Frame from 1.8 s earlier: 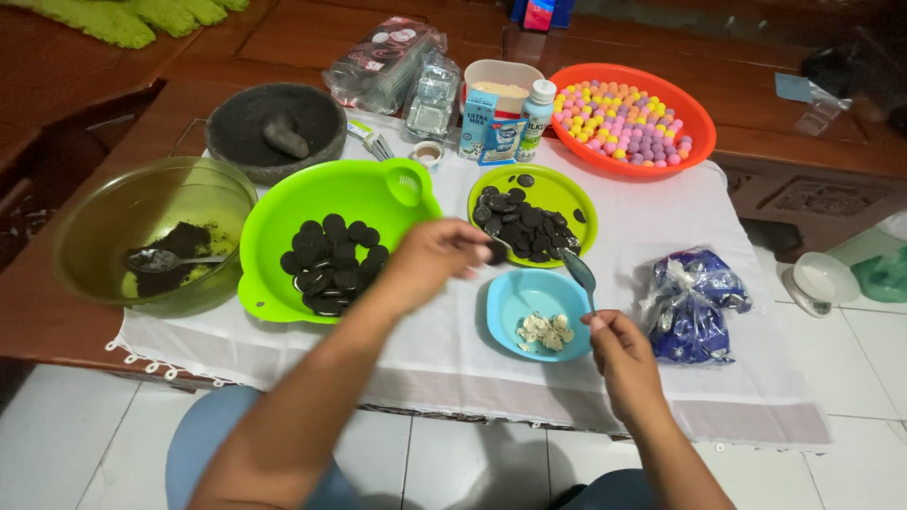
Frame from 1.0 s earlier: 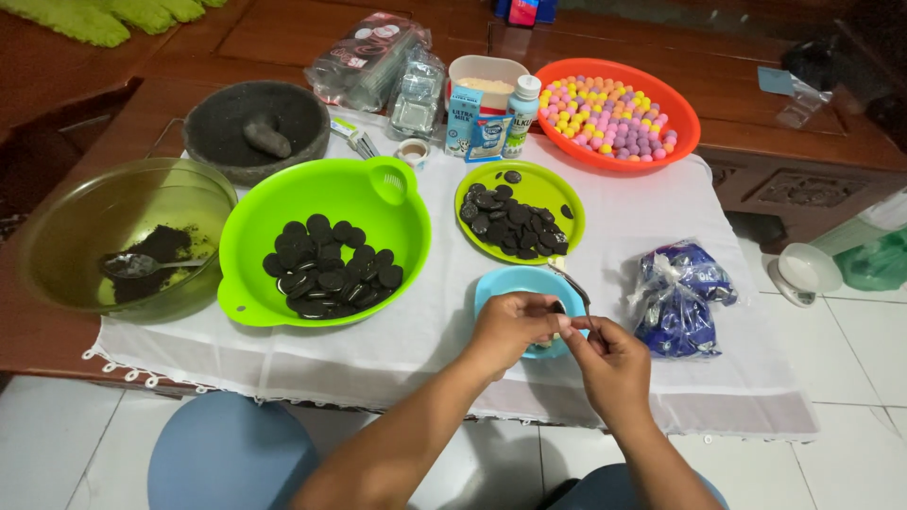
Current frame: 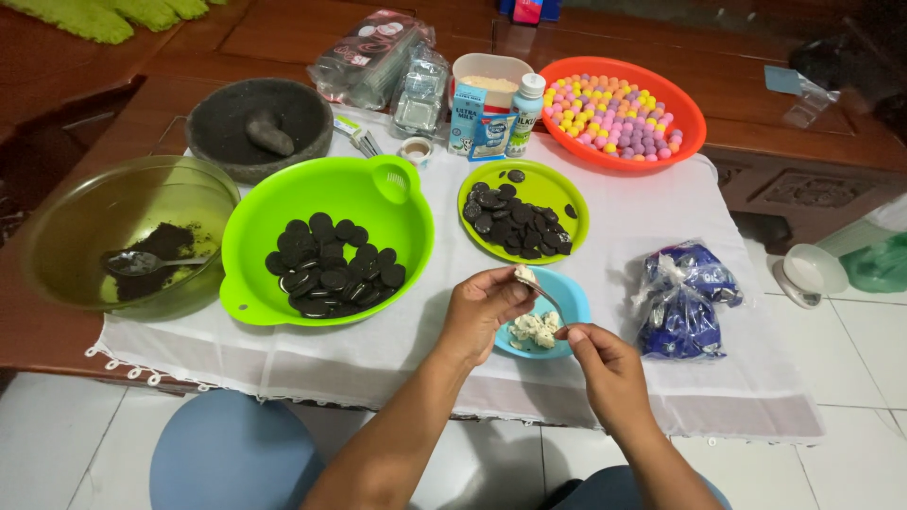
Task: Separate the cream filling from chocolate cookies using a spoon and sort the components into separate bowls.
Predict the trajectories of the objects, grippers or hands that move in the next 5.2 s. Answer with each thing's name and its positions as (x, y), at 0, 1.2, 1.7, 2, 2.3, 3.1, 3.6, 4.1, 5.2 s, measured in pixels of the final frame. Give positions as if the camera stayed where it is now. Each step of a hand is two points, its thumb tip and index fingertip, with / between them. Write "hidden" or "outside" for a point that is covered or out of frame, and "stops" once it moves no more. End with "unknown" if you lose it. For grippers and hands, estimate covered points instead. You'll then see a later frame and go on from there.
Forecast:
metal spoon: (546, 295) (550, 293) (555, 290) (555, 290) (548, 297) (559, 288) (605, 270) (618, 269) (596, 269)
chocolate sandwich cookie: (344, 228) (344, 228) (344, 228) (344, 228) (344, 228) (344, 228) (344, 228) (344, 228) (458, 220)
left hand: (525, 287)/(526, 275) (530, 292)/(524, 266) (533, 292)/(529, 266) (534, 294)/(531, 268) (534, 296)/(533, 280) (538, 300)/(537, 278) (538, 237)/(541, 227) (438, 202)/(449, 207) (461, 243)/(463, 216)
right hand: (573, 333)/(557, 337) (575, 333)/(557, 340) (578, 330)/(560, 336) (580, 330)/(563, 336) (574, 337)/(557, 343) (583, 329)/(566, 336) (624, 314)/(603, 317) (635, 313)/(613, 316) (608, 313)/(589, 315)

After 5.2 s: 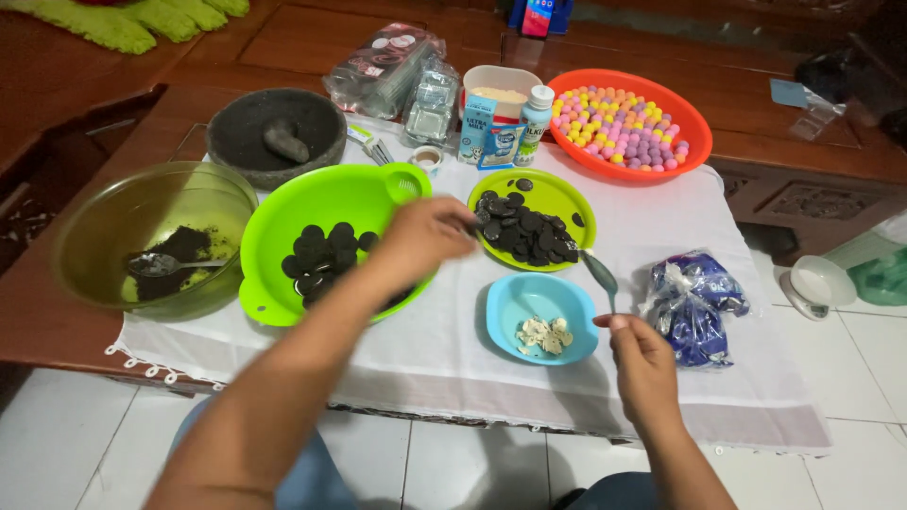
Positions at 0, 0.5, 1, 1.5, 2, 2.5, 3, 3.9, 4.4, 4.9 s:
metal spoon: (604, 278) (580, 293) (609, 283) (620, 273) (584, 288) (591, 284) (621, 274) (604, 276) (562, 305) (571, 301)
chocolate sandwich cookie: (469, 228) (559, 320) (577, 317) (582, 321) (570, 344) (573, 343) (588, 328) (578, 319) (540, 290) (555, 292)
plain chocolate cookie half: hidden hidden hidden (561, 320) (564, 322) (561, 318) (516, 218) hidden hidden hidden
left hand: (472, 250)/(474, 224) (567, 329)/(557, 315) (571, 331)/(569, 312) (559, 329)/(561, 298) (564, 334)/(565, 288) (561, 330)/(566, 285) (522, 229)/(511, 203) (581, 345)/(579, 309) (543, 300)/(533, 280) (554, 303)/(551, 289)
right hand: (616, 322)/(596, 323) (575, 338)/(574, 331) (593, 331)/(592, 325) (599, 323)/(599, 326) (578, 342)/(577, 343) (589, 339)/(586, 346) (602, 327)/(603, 329) (605, 324)/(590, 332) (595, 339)/(578, 351) (599, 336)/(584, 349)

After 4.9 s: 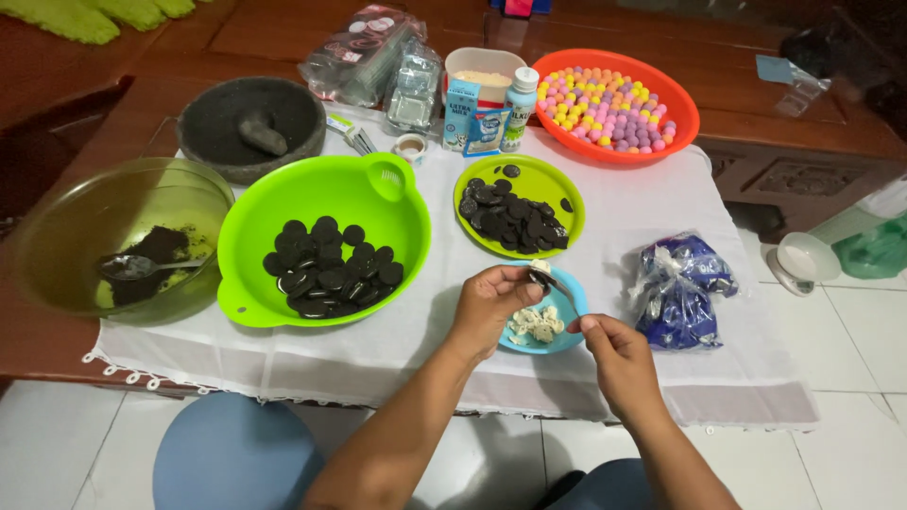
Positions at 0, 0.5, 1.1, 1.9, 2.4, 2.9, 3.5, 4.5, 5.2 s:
metal spoon: (557, 286) (551, 289) (548, 290) (549, 290) (582, 272) (595, 268) (584, 267) (574, 269) (563, 275)
chocolate sandwich cookie: (539, 279) (531, 278) (527, 279) (521, 271) (530, 251) hidden hidden hidden hidden
chocolate sandwich cookie: (353, 234) (353, 234) (353, 234) (353, 234) (353, 234) (353, 234) hidden (528, 292) (547, 306)
left hand: (540, 289)/(536, 275) (534, 286)/(531, 269) (535, 289)/(525, 279) (528, 290)/(512, 265) (544, 273)/(527, 249) (511, 198)/(509, 186) (355, 225)/(356, 220) (534, 288)/(529, 279) (553, 309)/(545, 299)
right hand: (585, 321)/(570, 334) (583, 324)/(567, 337) (584, 325)/(570, 336) (583, 327)/(567, 340) (607, 313)/(588, 322) (621, 304)/(601, 309) (612, 307)/(594, 318) (571, 320)/(566, 309) (552, 317)/(552, 311)

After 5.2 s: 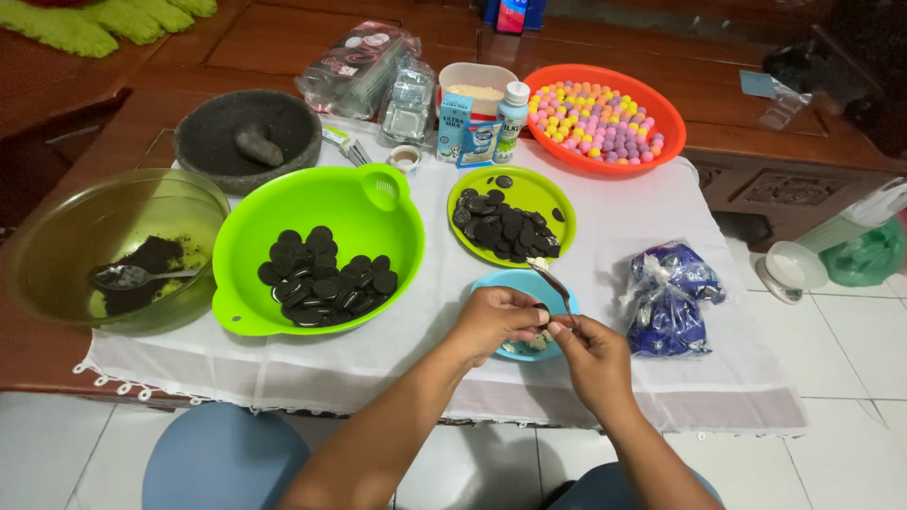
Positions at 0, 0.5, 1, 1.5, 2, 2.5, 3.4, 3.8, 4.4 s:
metal spoon: (556, 283) (561, 282) (594, 264) (603, 263) (549, 285) (531, 293) (539, 294) stops
chocolate sandwich cookie: (540, 313) (544, 314) (542, 322) (528, 295) (515, 269) (507, 277) (518, 284) (518, 282) (511, 272)
plain chocolate cookie half: hidden hidden (563, 306) (506, 214) (512, 222) stops
left hand: (547, 317)/(538, 307) (550, 316)/(542, 307) (543, 321)/(545, 306) (506, 203)/(496, 198) (517, 279)/(511, 254) (511, 293)/(500, 267) (521, 298)/(513, 276) (521, 296)/(514, 270) (516, 287)/(507, 263)
right hand: (545, 325)/(546, 319) (554, 323)/(551, 316) (577, 313)/(574, 313) (585, 307)/(582, 301) (577, 327)/(559, 333) (565, 334)/(551, 341) stops

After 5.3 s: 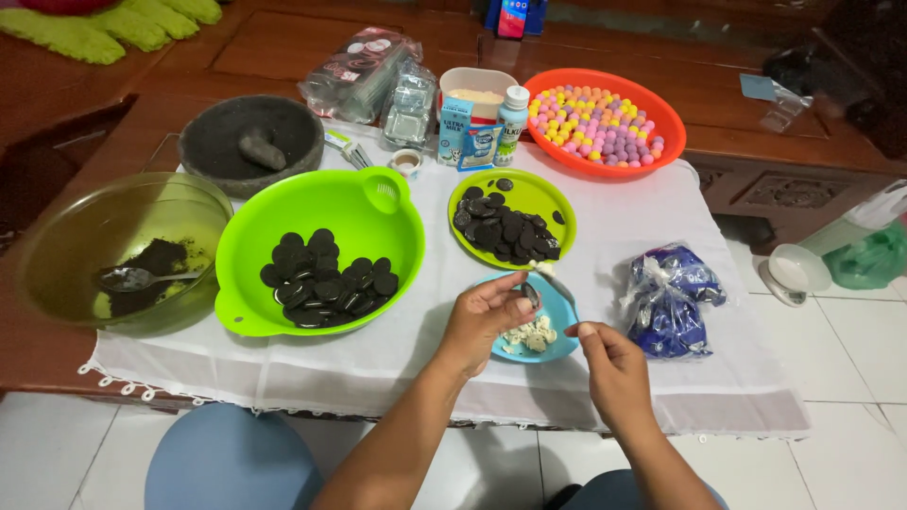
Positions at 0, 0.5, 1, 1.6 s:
chocolate sandwich cookie: (529, 295) (540, 312) (517, 295) (536, 319)
left hand: (529, 305)/(525, 275) (535, 319)/(538, 280) (514, 302)/(523, 283) (534, 329)/(540, 303)

